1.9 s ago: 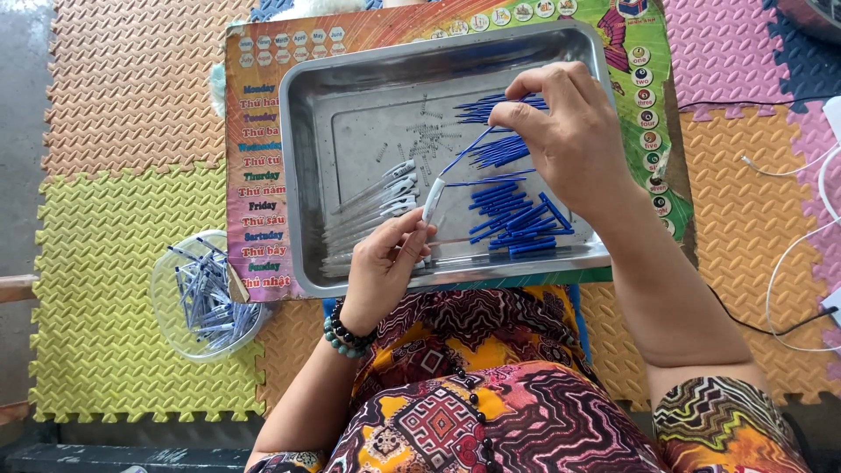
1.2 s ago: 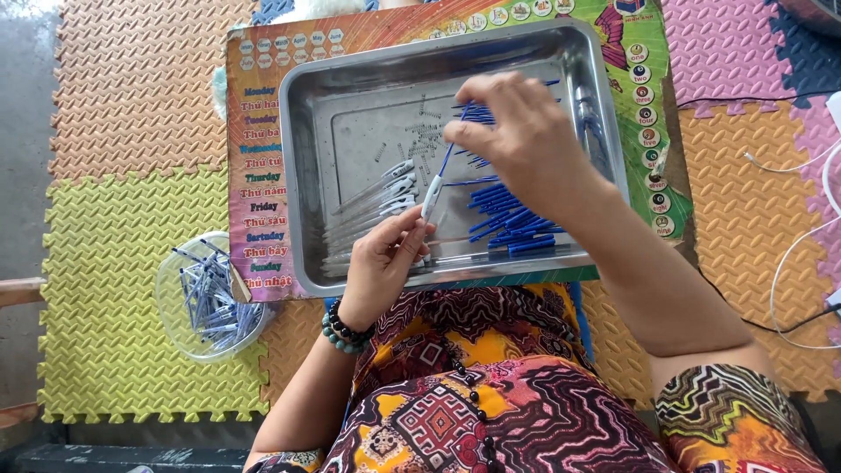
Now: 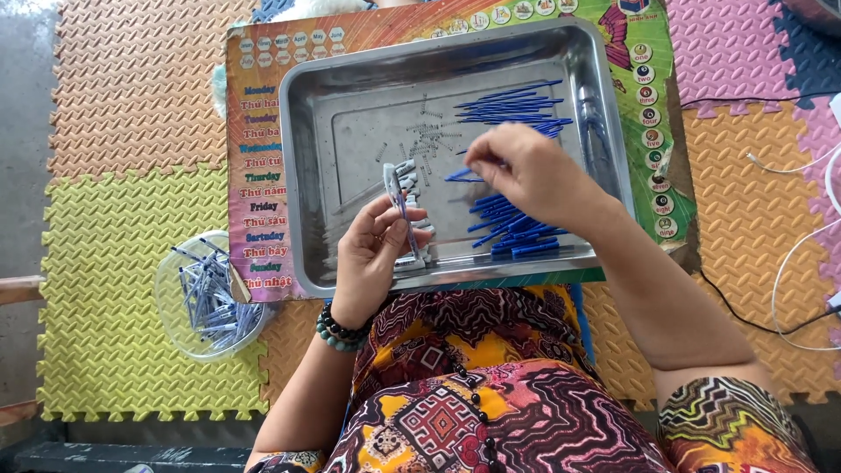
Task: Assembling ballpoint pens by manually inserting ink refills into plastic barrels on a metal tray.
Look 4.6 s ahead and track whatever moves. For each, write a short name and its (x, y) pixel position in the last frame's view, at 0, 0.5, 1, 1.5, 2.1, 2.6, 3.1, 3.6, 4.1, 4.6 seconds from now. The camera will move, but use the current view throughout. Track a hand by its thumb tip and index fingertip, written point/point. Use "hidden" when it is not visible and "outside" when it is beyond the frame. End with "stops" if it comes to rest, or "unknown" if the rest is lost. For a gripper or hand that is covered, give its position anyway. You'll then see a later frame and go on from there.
white and clear pen barrel: (399, 205) (419, 212) (427, 214) (424, 214) (422, 215) (422, 214) (422, 213) (419, 211) (382, 197) (142, 246)
blue pen plunger: (463, 173) (438, 154) (442, 164) (434, 166) (434, 169) (433, 164) (430, 174) hidden hidden hidden
left hand: (400, 223)/(400, 195) (416, 238)/(418, 208) (421, 236)/(423, 207) (419, 234)/(422, 205) (418, 235)/(422, 208) (419, 234)/(422, 206) (418, 234)/(420, 206) (414, 235)/(418, 208) (381, 234)/(381, 204) (157, 265)/(141, 254)
right hand: (473, 168)/(475, 166) (440, 130)/(448, 128) (434, 143)/(429, 130) (434, 149)/(428, 138) (434, 152)/(426, 143) (437, 146)/(424, 139) (432, 158)/(422, 151) (429, 171)/(431, 177) (436, 147)/(427, 142) (434, 167)/(433, 181)

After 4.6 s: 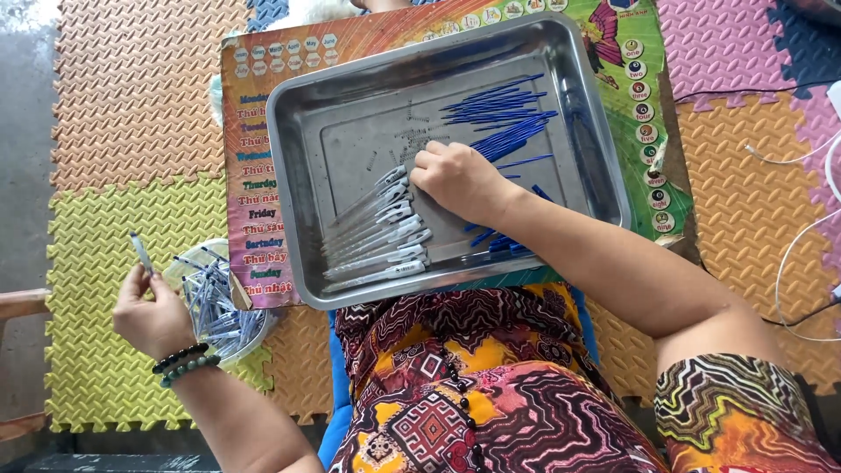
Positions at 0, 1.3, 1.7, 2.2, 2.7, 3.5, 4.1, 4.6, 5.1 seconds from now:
white and clear pen barrel: hidden (423, 207) (422, 211) (400, 201) (403, 205) (410, 211) (424, 220) (417, 211) (412, 207)
thin blue ink refill: (468, 184) (468, 184) (471, 182) (473, 181) (461, 160) (462, 136) (442, 140) (424, 138) (420, 153)
left hand: (158, 275)/(142, 264) (417, 232)/(421, 217) (418, 231)/(422, 218) (400, 230)/(400, 203) (394, 233)/(398, 199) (395, 238)/(406, 208) (405, 244)/(416, 212) (405, 242)/(411, 207) (402, 241)/(406, 206)
right hand: (428, 169)/(428, 183) (421, 155)/(429, 142) (425, 178)/(426, 167) (482, 169)/(484, 170) (482, 158)/(477, 152) (473, 102)/(473, 113) (433, 118)/(428, 89) (420, 114)/(423, 88) (420, 127)/(433, 123)

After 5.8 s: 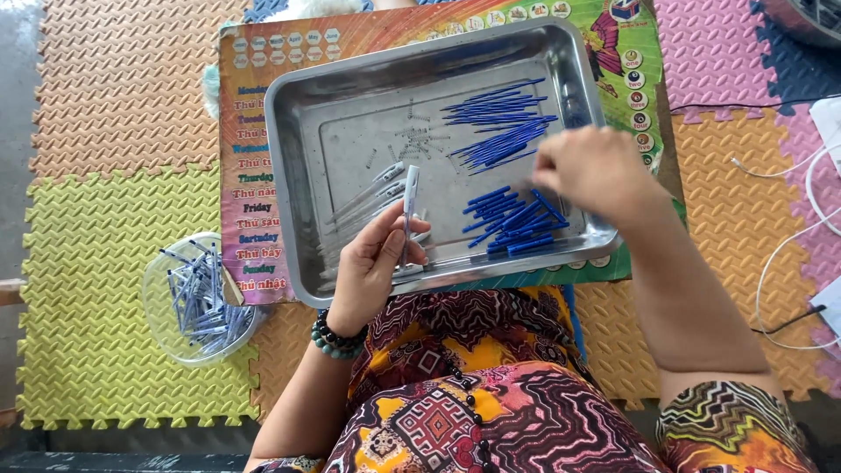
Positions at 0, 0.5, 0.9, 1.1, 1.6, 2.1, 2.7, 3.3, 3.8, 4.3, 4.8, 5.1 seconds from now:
blue pen plunger: (489, 194) (489, 194) (489, 194) (489, 196) (457, 145) (430, 155) (427, 151) (431, 151) (435, 155) (432, 163) (426, 168) hidden
right hand: (538, 183)/(543, 184) (516, 174)/(522, 170) (494, 183)/(499, 183) (501, 191)/(507, 189) (473, 123)/(468, 120) (432, 133)/(427, 125) (427, 142)/(424, 125) (432, 140)/(426, 127) (436, 146)/(431, 135) (431, 157)/(427, 144) (427, 163)/(422, 166) (424, 167)/(423, 171)

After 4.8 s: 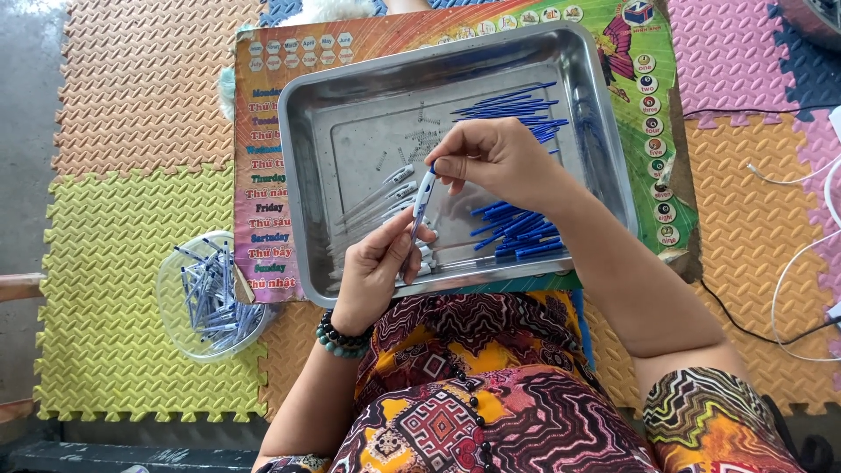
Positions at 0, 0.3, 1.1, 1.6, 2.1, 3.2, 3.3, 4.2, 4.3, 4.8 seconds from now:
white and clear pen barrel: (419, 210) (419, 209) (167, 191) hidden hidden hidden hidden hidden hidden hidden
white and clear pen barrel: hidden hidden (380, 189) (380, 189) (380, 191) (414, 192) (411, 191) (416, 195) (415, 194) (431, 203)
left hand: (406, 238)/(413, 205) (406, 238)/(414, 205) (196, 233)/(184, 208) (177, 244)/(150, 227) (355, 217)/(359, 192) (406, 223)/(407, 202) (404, 224)/(406, 204) (409, 231)/(408, 208) (409, 231)/(409, 208) (415, 232)/(418, 212)
right hand: (435, 163)/(430, 166) (431, 167)/(431, 172) (461, 153)/(469, 152) (461, 159)/(467, 156) (458, 143)/(447, 132) (436, 152)/(430, 146) (445, 146)/(443, 140) (499, 120)/(494, 110) (496, 121)/(493, 115) (491, 111)/(485, 114)

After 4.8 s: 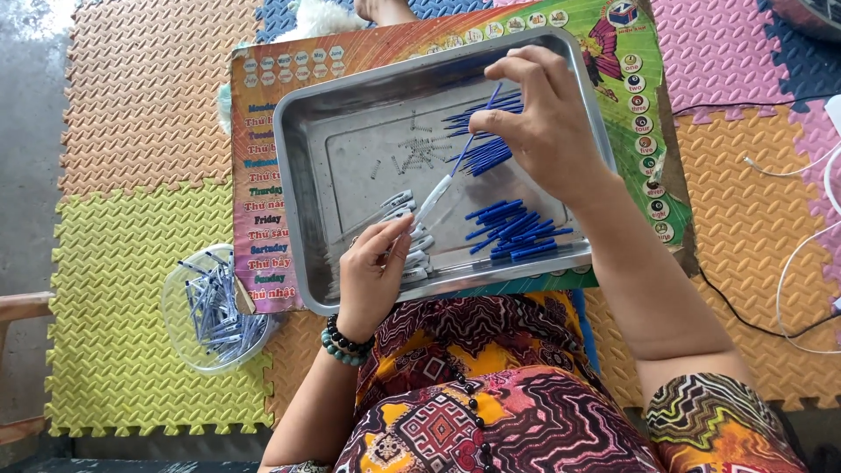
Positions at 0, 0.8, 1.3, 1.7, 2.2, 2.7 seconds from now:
white and clear pen barrel: (424, 209) (408, 205) (414, 201) stops
blue pen plunger: (493, 164) (493, 164) (486, 161) (483, 157) (459, 149) (451, 162)
right hand: (479, 116)/(473, 119) (498, 165)/(500, 156) (498, 171)/(505, 160) (499, 162)/(500, 147) (475, 145)/(473, 143) (461, 145)/(458, 141)

